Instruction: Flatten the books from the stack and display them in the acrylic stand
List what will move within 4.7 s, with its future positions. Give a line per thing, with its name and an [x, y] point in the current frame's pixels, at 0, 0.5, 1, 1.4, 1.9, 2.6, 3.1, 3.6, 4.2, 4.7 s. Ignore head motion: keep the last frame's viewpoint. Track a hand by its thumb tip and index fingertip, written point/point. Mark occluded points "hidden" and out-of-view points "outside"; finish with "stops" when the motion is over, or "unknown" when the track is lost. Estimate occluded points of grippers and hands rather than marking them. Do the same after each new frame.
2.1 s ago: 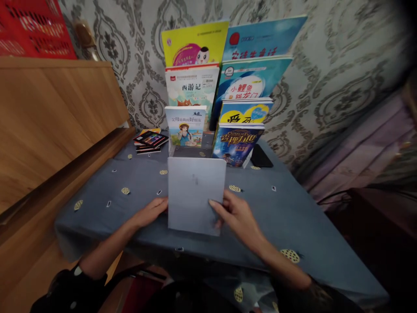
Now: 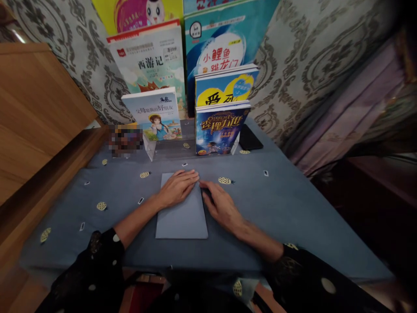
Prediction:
thin gray-blue book: [181, 204] [181, 204] [181, 204] [181, 204] [181, 204] [181, 204] [181, 204] [179, 204] [171, 182] [156, 135]
left hand: [194, 185]/[202, 180] [196, 217]/[207, 210] [190, 230]/[204, 225] [161, 174]/[170, 172] [161, 175]/[170, 173] [162, 178]/[171, 175] [160, 180]/[163, 176] [163, 179]/[167, 181] [144, 174]/[151, 172] [137, 139]/[134, 131]
right hand: [205, 194]/[195, 184] [205, 192]/[196, 184] [204, 195]/[195, 190] [170, 197]/[163, 190] [154, 245]/[146, 225] [182, 192]/[187, 176] [186, 212]/[189, 189] [193, 204]/[195, 183] [195, 188]/[187, 186] [180, 136]/[177, 139]

